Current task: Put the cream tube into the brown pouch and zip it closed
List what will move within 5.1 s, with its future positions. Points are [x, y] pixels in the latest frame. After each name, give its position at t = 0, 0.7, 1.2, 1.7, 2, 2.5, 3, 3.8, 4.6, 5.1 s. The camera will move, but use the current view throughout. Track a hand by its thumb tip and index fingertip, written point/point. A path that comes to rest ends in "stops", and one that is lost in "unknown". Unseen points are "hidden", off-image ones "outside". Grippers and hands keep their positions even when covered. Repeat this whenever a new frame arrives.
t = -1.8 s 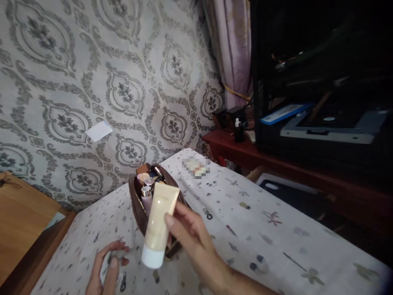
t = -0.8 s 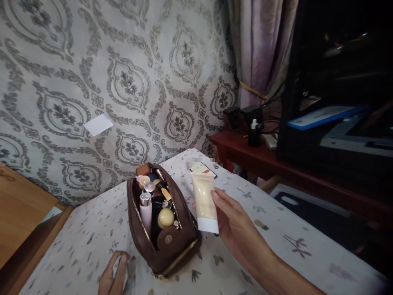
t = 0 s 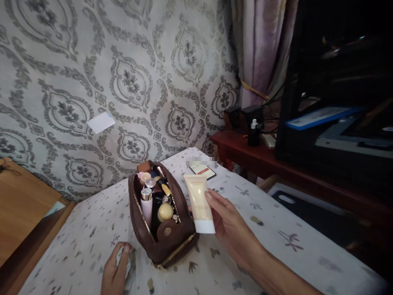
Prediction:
cream tube with white cap: [200, 202] [194, 185] [161, 167] [154, 165] [154, 165] [152, 169] [151, 165] [151, 164] [147, 169] [148, 162]
left hand: [129, 245]/[131, 252] [123, 241]/[126, 246] [119, 181]/[128, 176] [130, 184]/[152, 178] [132, 184]/[151, 178] [136, 186]/[149, 180] stops
right hand: [203, 190]/[197, 186] [191, 172]/[188, 174] [156, 168]/[159, 156] [151, 163]/[148, 158] [152, 167]/[148, 156] [145, 172]/[147, 166] [147, 166]/[146, 166] [146, 163]/[150, 162] [145, 169]/[148, 166] [143, 162]/[144, 155]

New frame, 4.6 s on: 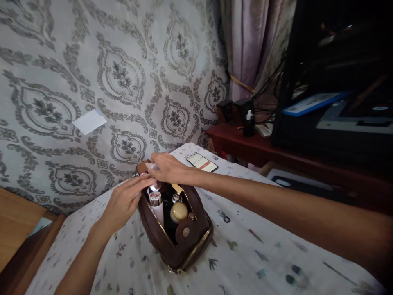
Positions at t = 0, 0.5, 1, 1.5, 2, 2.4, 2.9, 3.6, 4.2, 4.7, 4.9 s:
cream tube with white cap: [152, 168] [152, 160] [151, 157] [153, 170] [155, 174] [159, 179] [155, 175] [155, 177] [152, 176] [153, 182] [153, 182]
left hand: [141, 188]/[155, 181] [140, 190]/[155, 181] [141, 189]/[156, 181] [141, 189]/[155, 182] [142, 189]/[156, 180] [141, 189]/[155, 180] [141, 190]/[155, 180] [141, 189]/[156, 180] [140, 189]/[155, 178] [140, 190]/[150, 173] [139, 191]/[147, 172]
right hand: [150, 169]/[152, 166] [149, 161]/[147, 154] [138, 144]/[141, 135] [140, 156]/[147, 155] [143, 163]/[145, 160] [143, 165]/[149, 165] [149, 166]/[148, 165] [155, 169]/[152, 173] [162, 162]/[154, 166] [159, 169]/[155, 173] [160, 170]/[152, 171]

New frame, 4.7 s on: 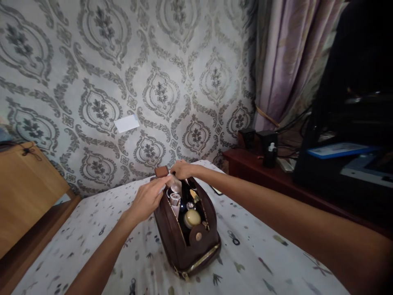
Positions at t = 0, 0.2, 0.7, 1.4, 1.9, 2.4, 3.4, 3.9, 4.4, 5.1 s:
brown leather zip pouch: [187, 225] [187, 225] [187, 225] [187, 225] [187, 225] [187, 225] [184, 224] [185, 222] [184, 221] [182, 217]
crumpled white wipe: hidden hidden hidden [157, 170] [171, 169] [158, 165] [171, 199] [152, 203] [152, 217] [131, 221]
left hand: [162, 189]/[172, 177] [160, 189]/[170, 176] [160, 189]/[170, 177] [162, 168]/[163, 162] [176, 172]/[172, 173] [163, 163]/[164, 161] [174, 203]/[179, 189] [154, 205]/[154, 189] [157, 218]/[157, 202] [132, 218]/[132, 234]
right hand: [178, 176]/[173, 178] [179, 176]/[170, 177] [179, 177]/[170, 177] [179, 175]/[175, 170] [180, 179]/[179, 171] [192, 174]/[188, 172] [196, 191]/[193, 182] [205, 194]/[198, 185] [205, 201]/[198, 188] [204, 201]/[198, 189]

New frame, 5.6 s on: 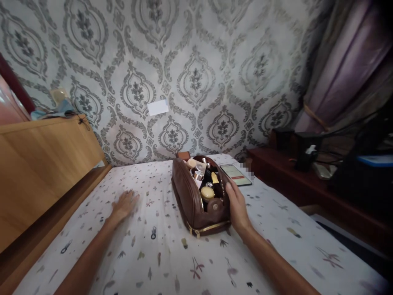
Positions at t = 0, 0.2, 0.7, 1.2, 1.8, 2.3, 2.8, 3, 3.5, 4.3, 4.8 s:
left hand: [136, 195]/[134, 191] [138, 193]/[136, 187] [172, 152]/[173, 157] [179, 148]/[180, 150] [183, 146]/[181, 146] [186, 143]/[185, 142] [191, 148]/[194, 146] [190, 155]/[200, 151] [189, 165]/[201, 159] [210, 205]/[212, 200] [209, 207]/[211, 202]
right hand: [226, 182]/[221, 174] [230, 178]/[221, 172] [208, 147]/[203, 153] [191, 154]/[191, 152] [190, 148]/[189, 144] [191, 147]/[190, 144] [196, 151]/[198, 151] [200, 155]/[198, 153] [207, 164]/[202, 160] [213, 169]/[206, 162] [220, 173]/[212, 164]

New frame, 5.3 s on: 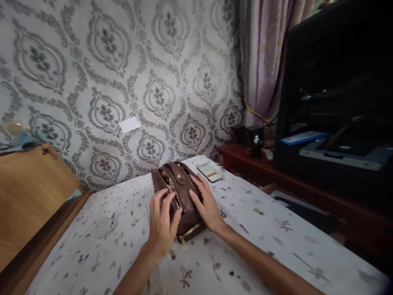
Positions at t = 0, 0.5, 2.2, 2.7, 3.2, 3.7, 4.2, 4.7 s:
left hand: [176, 206]/[176, 193] [150, 166]/[152, 164] [159, 163]/[159, 166] [160, 163]/[160, 165] unknown
right hand: [191, 191]/[189, 177] [193, 190]/[199, 175] [194, 195]/[200, 180] stops

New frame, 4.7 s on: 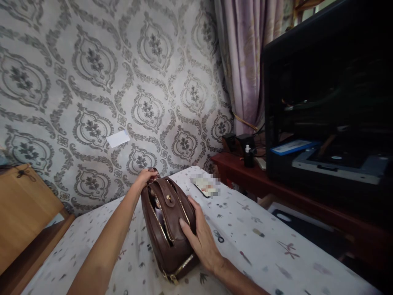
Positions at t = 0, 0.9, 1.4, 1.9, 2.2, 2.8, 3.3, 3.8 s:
right hand: [183, 217]/[187, 198] [168, 187]/[167, 180] [166, 188]/[164, 180] [166, 189]/[163, 182] [167, 189]/[164, 181] [163, 211]/[169, 191] [165, 211]/[170, 191] [163, 198]/[167, 188]

